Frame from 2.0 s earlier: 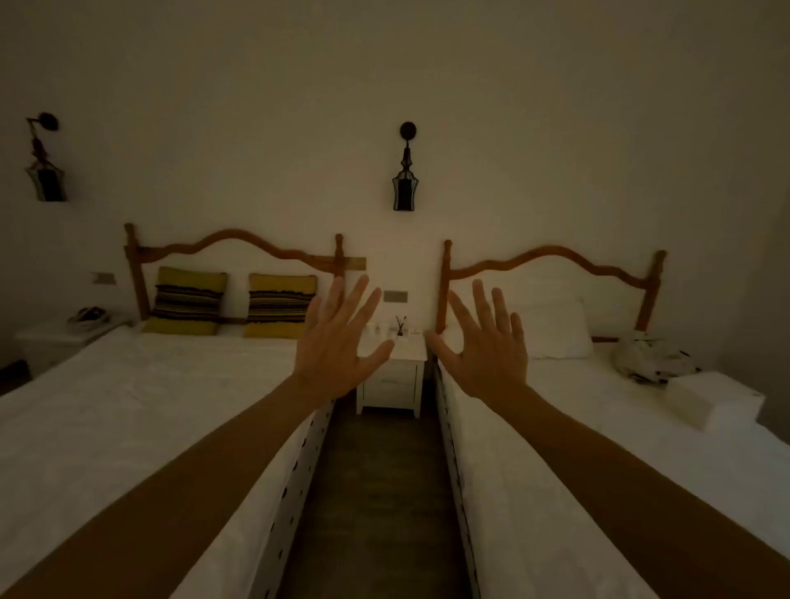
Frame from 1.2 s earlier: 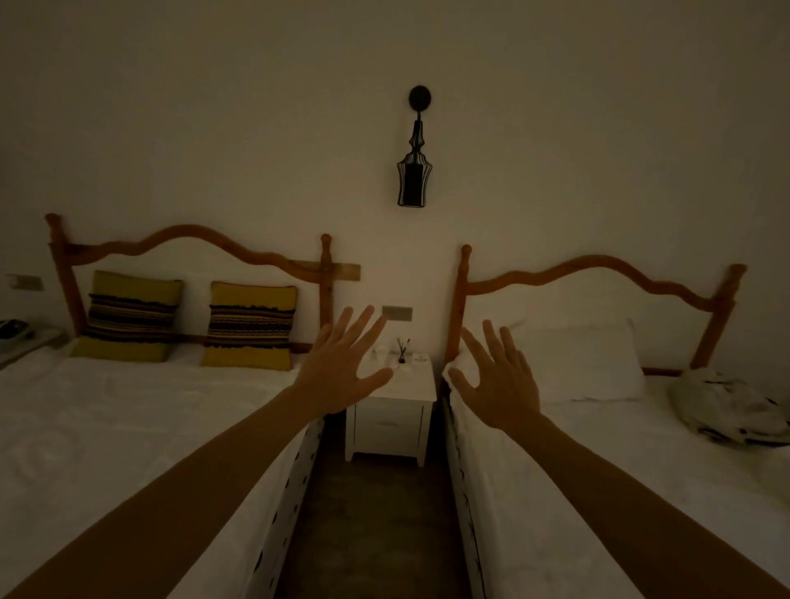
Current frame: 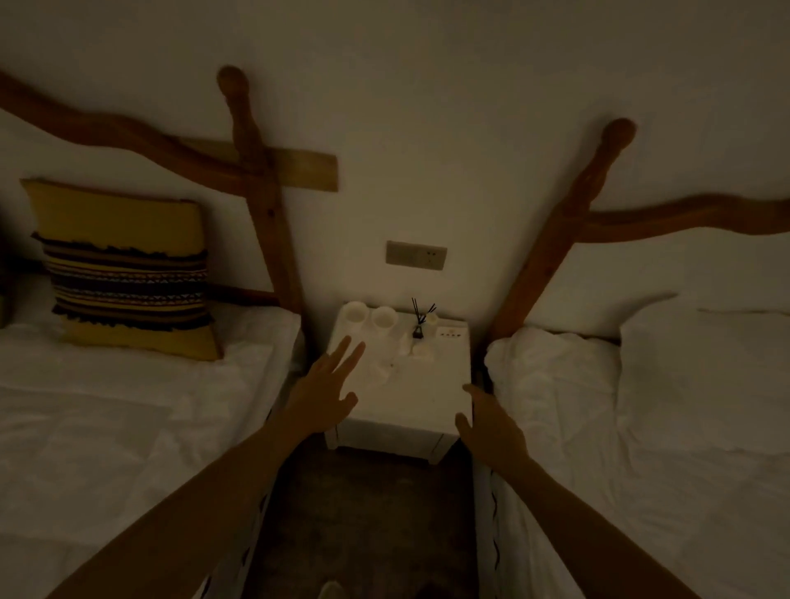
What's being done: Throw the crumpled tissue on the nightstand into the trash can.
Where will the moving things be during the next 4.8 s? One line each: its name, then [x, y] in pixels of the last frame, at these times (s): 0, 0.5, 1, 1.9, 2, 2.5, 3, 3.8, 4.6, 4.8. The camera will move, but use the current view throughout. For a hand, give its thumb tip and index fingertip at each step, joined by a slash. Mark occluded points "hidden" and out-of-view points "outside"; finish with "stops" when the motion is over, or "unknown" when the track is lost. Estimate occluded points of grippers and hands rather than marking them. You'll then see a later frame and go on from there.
crumpled white tissue: [381, 369] [381, 369] [385, 371] [362, 339] [359, 333] [330, 321] [213, 441] hidden hidden hidden
crumpled white tissue wad: [416, 350] [416, 350] [408, 348] [415, 332] [410, 325] [385, 301] [281, 381] outside hidden hidden
left hand: [357, 393]/[357, 338] [379, 372]/[376, 354] [392, 379]/[382, 371] [367, 345]/[361, 342] [363, 338]/[356, 336] [329, 325]/[323, 330] [216, 443]/[221, 438] unknown
right hand: [458, 416]/[468, 387] [437, 363]/[439, 354] [400, 349]/[410, 343] [415, 328]/[418, 333] [410, 323]/[414, 328] [390, 298]/[377, 282] [274, 365]/[262, 375] unknown

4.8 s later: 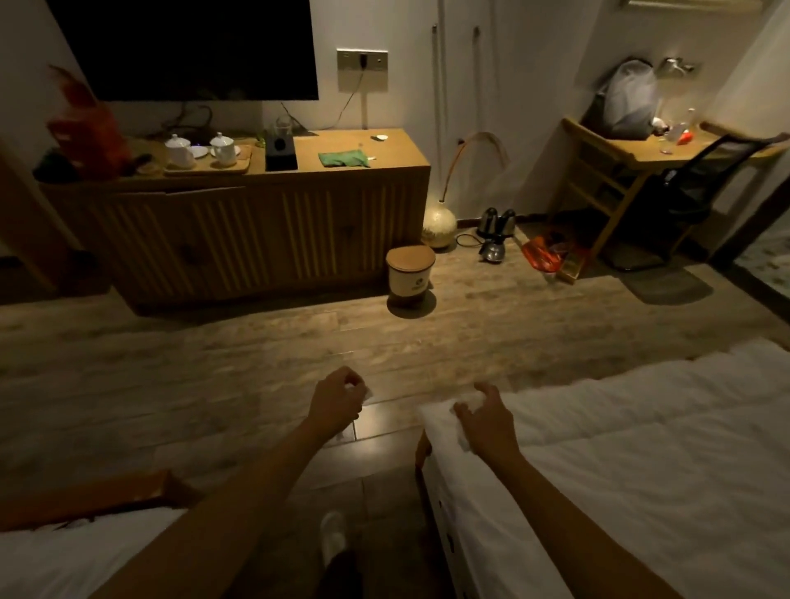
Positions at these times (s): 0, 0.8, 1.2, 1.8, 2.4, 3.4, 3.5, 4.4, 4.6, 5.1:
crumpled white tissue: [363, 393] [355, 221] [378, 193] [394, 179] [403, 198] [414, 258] [415, 263] hidden hidden hidden
crumpled white tissue wad: [464, 430] [426, 232] [430, 200] [432, 184] [435, 197] [421, 261] [419, 266] hidden hidden hidden
brown trash can lid: [410, 258] [410, 258] [410, 258] [410, 258] [410, 258] [402, 264] [402, 264] [418, 229] [413, 238] [413, 238]
left hand: [363, 387]/[361, 391] [361, 216]/[363, 220] [378, 188]/[381, 192] [393, 177]/[396, 178] [403, 196]/[404, 202] unknown
right hand: [457, 404]/[472, 386] [420, 229]/[423, 228] [426, 196]/[428, 196] [431, 180]/[434, 180] [434, 198]/[432, 195] unknown

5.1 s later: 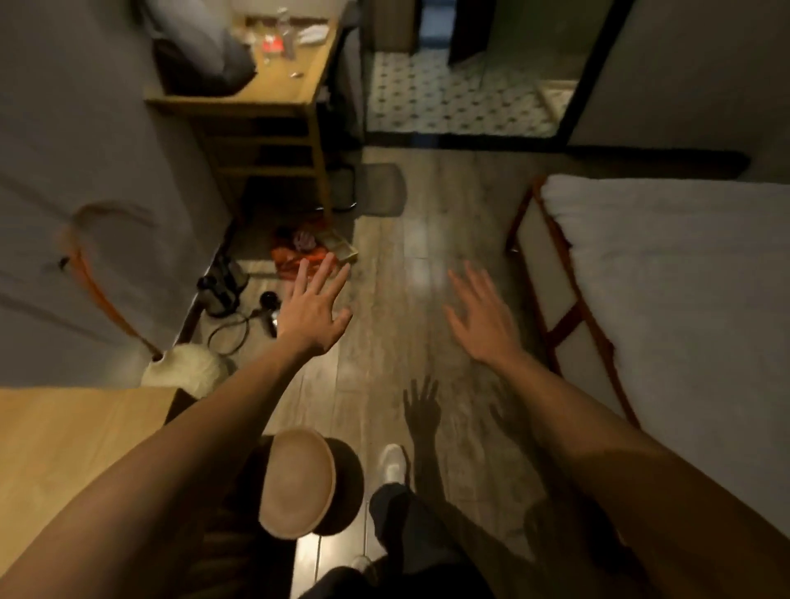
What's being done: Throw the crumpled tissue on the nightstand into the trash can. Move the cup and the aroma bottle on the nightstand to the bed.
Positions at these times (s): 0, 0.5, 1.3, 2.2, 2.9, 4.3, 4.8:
left hand: [352, 306]/[345, 264] [749, 361]/[772, 296] outside outside outside outside outside
right hand: [448, 308]/[453, 271] outside outside unknown

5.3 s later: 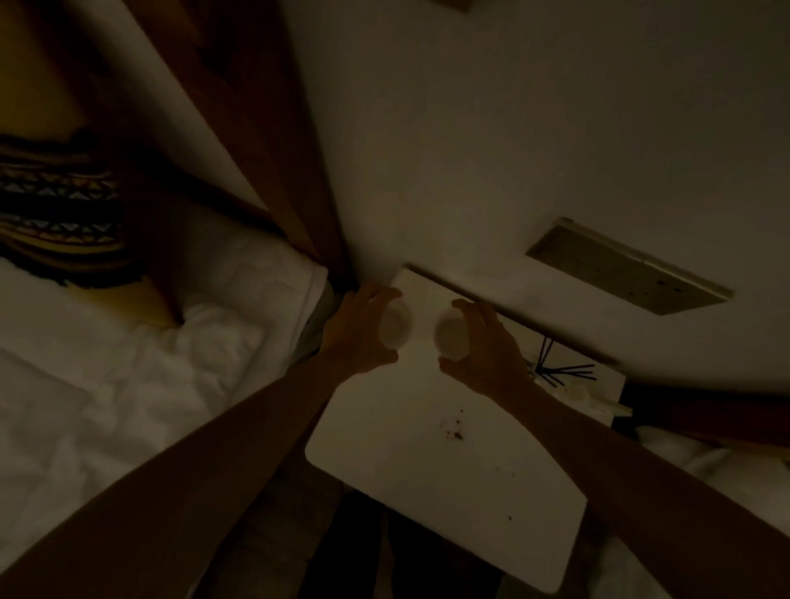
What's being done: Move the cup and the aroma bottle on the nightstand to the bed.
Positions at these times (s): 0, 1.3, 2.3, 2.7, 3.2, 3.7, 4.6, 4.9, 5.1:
white cup: [393, 325] [1, 456] stops
white cup: [453, 335] [48, 412] [60, 406] stops
aroma bottle with black reeds: [536, 373] [536, 373] [536, 373] [536, 373] [536, 373] [529, 375] [224, 375] outside outside
small white sign card: [597, 403] [597, 403] [597, 403] [597, 403] [597, 403] [581, 400] [310, 363] [62, 386] outside
left hand: [396, 355]/[397, 295] [30, 465]/outside [194, 407]/[145, 310] [454, 414]/[432, 308] [519, 413]/[509, 326] [542, 384]/[541, 357] [233, 375]/[229, 350] outside outside
right hand: [436, 365]/[456, 305] [63, 435]/[21, 394] [259, 376]/[264, 284] [480, 417]/[519, 333] [608, 446]/[654, 387] [589, 412]/[585, 388] [327, 359]/[320, 345] [77, 375]/[86, 365] outside

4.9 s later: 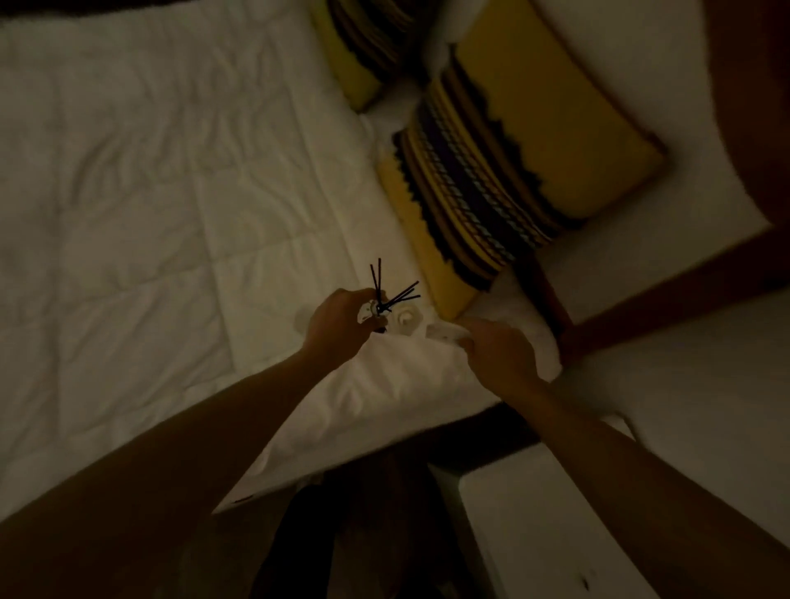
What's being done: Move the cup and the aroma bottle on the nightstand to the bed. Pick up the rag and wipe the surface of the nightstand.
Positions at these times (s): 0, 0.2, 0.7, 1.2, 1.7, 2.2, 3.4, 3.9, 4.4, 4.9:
aroma bottle with black reeds: [374, 315] [270, 298] [187, 334] [225, 352] [228, 355] [228, 355] hidden hidden hidden hidden
small white sign card: [448, 333] [355, 302] [240, 320] [263, 339] [265, 336] [265, 336] hidden hidden hidden hidden
left hand: [385, 321]/[383, 297] [282, 303]/[277, 281] [199, 336]/[193, 320] [227, 354]/[231, 338] [197, 374]/[182, 319] [56, 246]/outside unknown
right hand: [463, 336]/[458, 329] [376, 301]/[366, 299] [250, 316]/[242, 312] [277, 330]/[272, 338] [256, 325]/[247, 294] [99, 187]/[90, 114] unknown

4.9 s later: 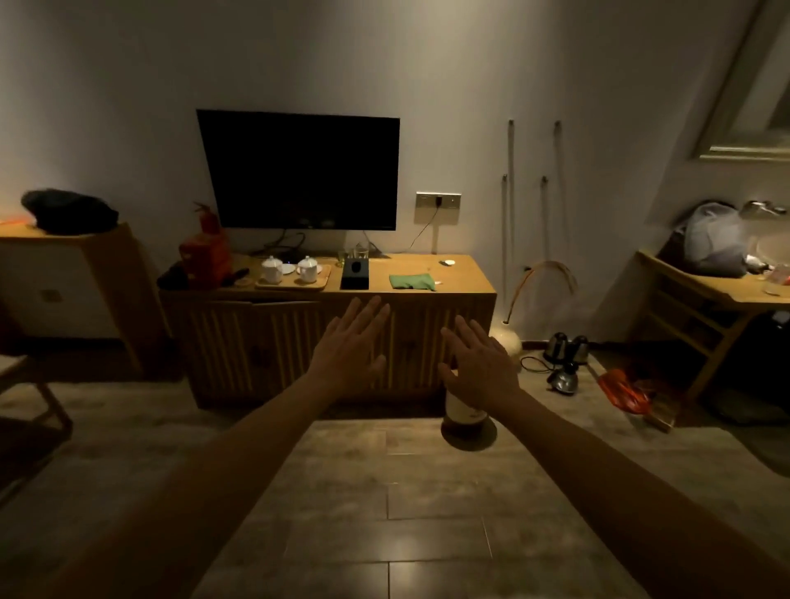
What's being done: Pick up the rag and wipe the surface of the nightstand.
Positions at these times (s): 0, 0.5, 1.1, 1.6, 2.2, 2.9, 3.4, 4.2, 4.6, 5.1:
green rag: [412, 282] [412, 282] [412, 282] [412, 282] [412, 282] [412, 277] [424, 249] [475, 265] [489, 318] [451, 471]
left hand: [385, 356]/[383, 302] [398, 264]/[395, 230] [405, 247]/[406, 227] [394, 246]/[393, 235] [402, 273]/[398, 268] [399, 277]/[396, 273] [413, 249]/[414, 250] [471, 254]/[473, 256] [502, 293]/[509, 296] [498, 417]/[510, 437]
right hand: [439, 366]/[445, 329] [436, 272]/[442, 249] [434, 248]/[435, 234] [426, 253]/[426, 245] [423, 276]/[419, 271] [424, 273]/[425, 272] [438, 250]/[437, 253] [481, 268]/[479, 271] [484, 315]/[474, 323] [402, 460]/[396, 475]

